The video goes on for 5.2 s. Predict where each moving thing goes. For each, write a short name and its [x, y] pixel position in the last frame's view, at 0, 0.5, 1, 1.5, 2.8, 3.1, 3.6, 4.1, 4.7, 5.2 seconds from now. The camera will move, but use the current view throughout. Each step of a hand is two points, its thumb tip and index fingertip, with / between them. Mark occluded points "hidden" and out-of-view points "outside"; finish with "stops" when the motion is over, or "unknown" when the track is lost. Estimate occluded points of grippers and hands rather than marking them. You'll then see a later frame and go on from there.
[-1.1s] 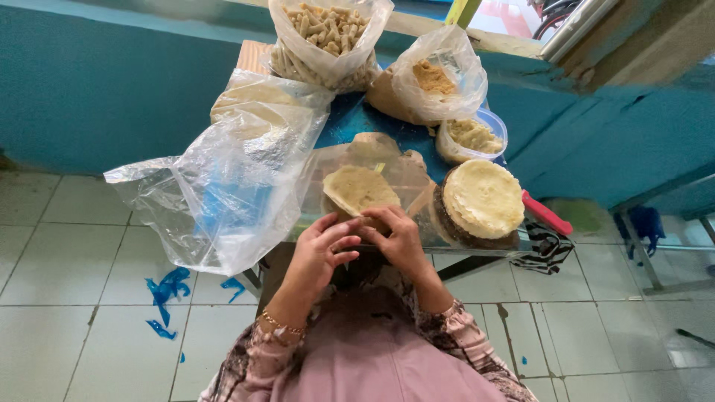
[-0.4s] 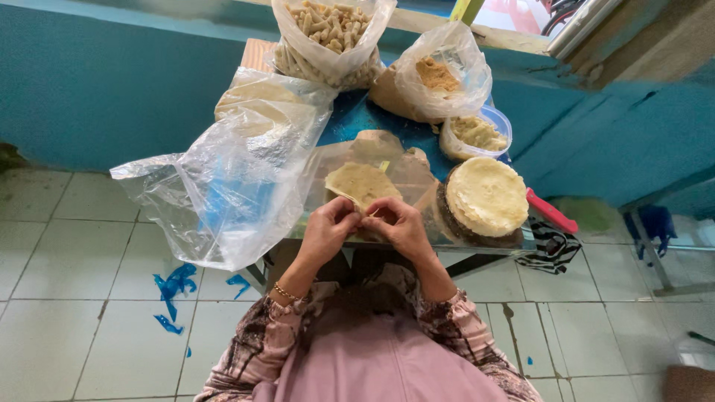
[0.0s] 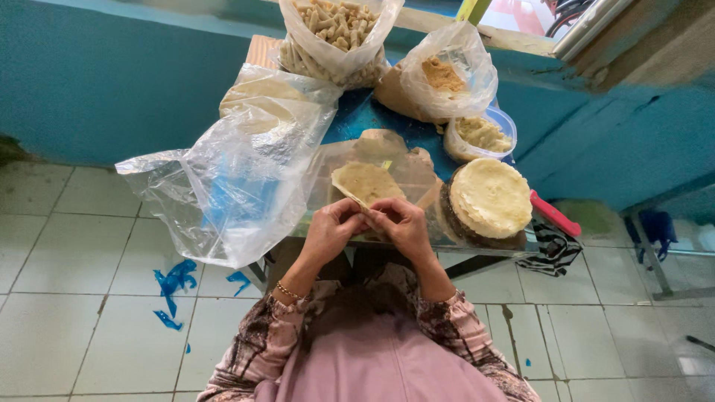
thin round pastry wrappers: [366, 190] [369, 190] [369, 189] [368, 190] [366, 189] [366, 186] [367, 196] [369, 204] [377, 204] [370, 208]
left hand: [363, 216]/[367, 215] [362, 214]/[366, 215] [363, 220]/[364, 215] [365, 221]/[365, 216] [360, 207]/[356, 214] [361, 209]/[359, 214] [362, 210]/[358, 209] [360, 203]/[362, 197] [377, 208]/[367, 196] [366, 200]/[369, 193]
right hand: [373, 214]/[374, 209] [375, 212]/[373, 208] [371, 210]/[371, 205] [371, 212]/[371, 208] [373, 207]/[372, 206] [369, 216]/[373, 207] [378, 202]/[380, 196] [386, 192]/[394, 189] [382, 203]/[385, 200] [373, 203]/[382, 187]

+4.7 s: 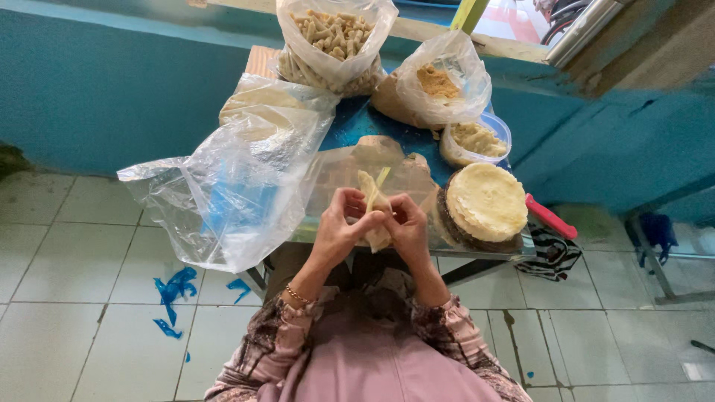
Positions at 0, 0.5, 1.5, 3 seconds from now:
left hand: [374, 213]/[364, 202] [364, 206]/[367, 199] [329, 212]/[345, 195] [331, 211]/[347, 197]
right hand: [380, 208]/[382, 205] [370, 208]/[379, 192] [512, 355]/[510, 367] [506, 326]/[504, 345]

